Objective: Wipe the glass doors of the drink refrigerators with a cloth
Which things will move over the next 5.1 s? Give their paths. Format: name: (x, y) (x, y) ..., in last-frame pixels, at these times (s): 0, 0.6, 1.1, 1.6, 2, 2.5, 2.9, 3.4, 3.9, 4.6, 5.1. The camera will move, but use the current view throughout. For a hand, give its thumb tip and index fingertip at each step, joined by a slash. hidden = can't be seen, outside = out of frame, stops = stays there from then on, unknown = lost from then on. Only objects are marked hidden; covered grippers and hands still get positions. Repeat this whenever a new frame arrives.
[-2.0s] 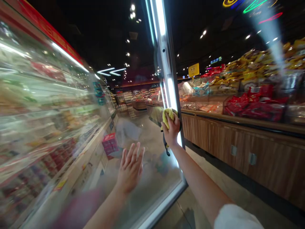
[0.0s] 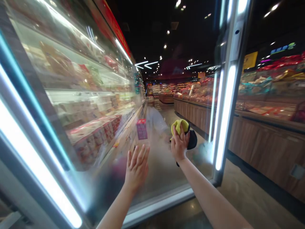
yellow and black cleaning cloth: (183, 132) (160, 146) (151, 152) (137, 158) (126, 161) (115, 169) (101, 171) (90, 173) (113, 176) (138, 180) (155, 171)
left hand: (147, 163)/(149, 149) (133, 173)/(130, 162) (125, 178)/(122, 167) (114, 183)/(109, 172) (94, 194)/(88, 180) (86, 201)/(77, 188) (79, 207)/(71, 194) (67, 221)/(61, 203) outside/(58, 212) (96, 205)/(90, 190) (121, 187)/(119, 176)
right hand: (174, 139)/(173, 128) (154, 153)/(148, 145) (146, 160)/(137, 155) (131, 169)/(120, 167) (117, 171)/(110, 167) (105, 180)/(96, 178) (91, 186)/(79, 184) (71, 189)/(54, 191) (101, 194)/(90, 198) (129, 188)/(125, 190) (148, 180)/(142, 180)

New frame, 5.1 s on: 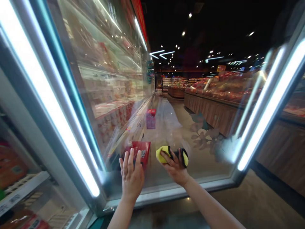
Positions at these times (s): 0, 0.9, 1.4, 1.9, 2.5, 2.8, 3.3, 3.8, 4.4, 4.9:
yellow and black cleaning cloth: (172, 156) (212, 155) (222, 151) (226, 143) (234, 142) (221, 165) (254, 145) (259, 127) (245, 147) (240, 136)
left hand: (139, 165)/(140, 153) (181, 159)/(185, 148) (194, 160)/(199, 150) (199, 161)/(206, 150) (202, 160)/(209, 149) (204, 161)/(210, 151) (208, 161)/(212, 149) (213, 150)/(223, 139) (209, 161)/(215, 148) (200, 166)/(204, 155)
right hand: (165, 163)/(159, 162) (204, 155)/(212, 148) (218, 148)/(224, 141) (222, 143)/(231, 136) (230, 141)/(236, 132) (223, 162)/(230, 157) (249, 142)/(259, 135) (254, 120)/(270, 112) (240, 141)/(254, 137) (234, 134)/(240, 129)

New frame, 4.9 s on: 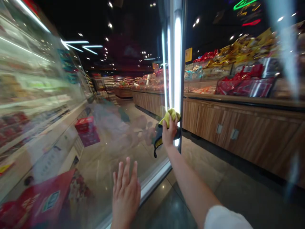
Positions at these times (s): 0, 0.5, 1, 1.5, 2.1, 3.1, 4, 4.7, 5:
yellow and black cleaning cloth: (169, 123) (165, 133) (155, 141) (146, 152) (129, 175) (99, 192) (76, 207) outside outside
left hand: (137, 179)/(136, 164) (137, 189)/(138, 174) (131, 194)/(131, 177) (101, 209)/(99, 195) outside/(72, 220) outside outside unknown
right hand: (165, 123)/(168, 117) (161, 133)/(165, 125) (146, 148)/(147, 136) (136, 164)/(135, 152) (123, 193)/(114, 194) (90, 216)/(74, 222) outside outside outside

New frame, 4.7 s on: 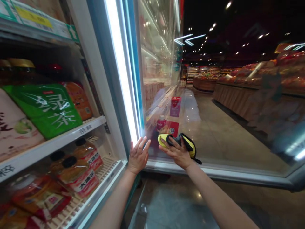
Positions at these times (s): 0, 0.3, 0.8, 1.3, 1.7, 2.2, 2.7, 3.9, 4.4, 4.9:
yellow and black cleaning cloth: (177, 144) (174, 137) (162, 136) (155, 103) (159, 145) (136, 80) (134, 82) (156, 152) (158, 160) (175, 144)
left hand: (146, 150)/(151, 141) (141, 152)/(144, 142) (135, 155)/(139, 144) (130, 149)/(133, 138) (127, 154)/(130, 141) (123, 141)/(129, 127) (122, 146)/(125, 133) (130, 160)/(136, 150) (134, 162)/(141, 152) (144, 156)/(152, 147)
right hand: (169, 149)/(159, 147) (164, 142)/(156, 136) (154, 143)/(145, 138) (145, 110)/(135, 105) (146, 153)/(141, 152) (118, 88)/(105, 86) (122, 92)/(105, 86) (148, 159)/(138, 154) (150, 165)/(139, 163) (170, 151)/(160, 146)

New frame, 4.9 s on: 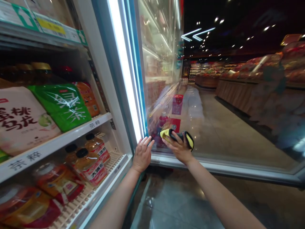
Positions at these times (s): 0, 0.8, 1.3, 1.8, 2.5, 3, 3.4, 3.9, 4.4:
yellow and black cleaning cloth: (176, 138) (200, 146) (203, 153) (206, 147) (232, 131) (233, 137) (238, 146) (254, 142) (273, 143)
left hand: (147, 150)/(154, 140) (166, 142)/(173, 132) (171, 142)/(179, 134) (181, 141)/(188, 131) (189, 144)/(199, 137) (194, 149)/(206, 143) (201, 151)/(214, 145) (213, 154)/(226, 147) (223, 155)/(238, 148)
right hand: (172, 145)/(162, 140) (198, 152)/(185, 152) (201, 159)/(188, 160) (203, 152)/(191, 151) (225, 139)/(216, 132) (228, 145)/(217, 139) (234, 153)/(222, 147) (244, 148)/(237, 137) (259, 145)/(273, 133)

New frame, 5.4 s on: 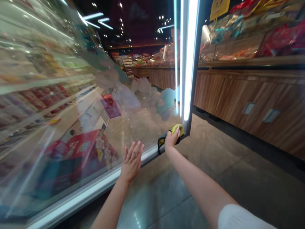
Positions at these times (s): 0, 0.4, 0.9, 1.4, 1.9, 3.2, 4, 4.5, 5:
yellow and black cleaning cloth: (173, 135) (158, 142) (182, 123) (191, 110) (197, 36) (181, 137) (161, 154) (129, 178) (103, 198)
left hand: (140, 158)/(144, 145) (130, 161)/(134, 150) (139, 156)/(143, 146) (156, 149)/(162, 139) (172, 105)/(177, 90) (164, 146)/(169, 136) (131, 173)/(137, 159) (95, 204)/(105, 184) outside/(65, 214)
right hand: (170, 133)/(182, 125) (158, 139)/(170, 134) (186, 119)/(194, 109) (189, 107)/(197, 98) (185, 35)/(196, 3) (179, 139)/(179, 131) (155, 156)/(149, 157) (116, 183)/(116, 184) (85, 211)/(82, 206)

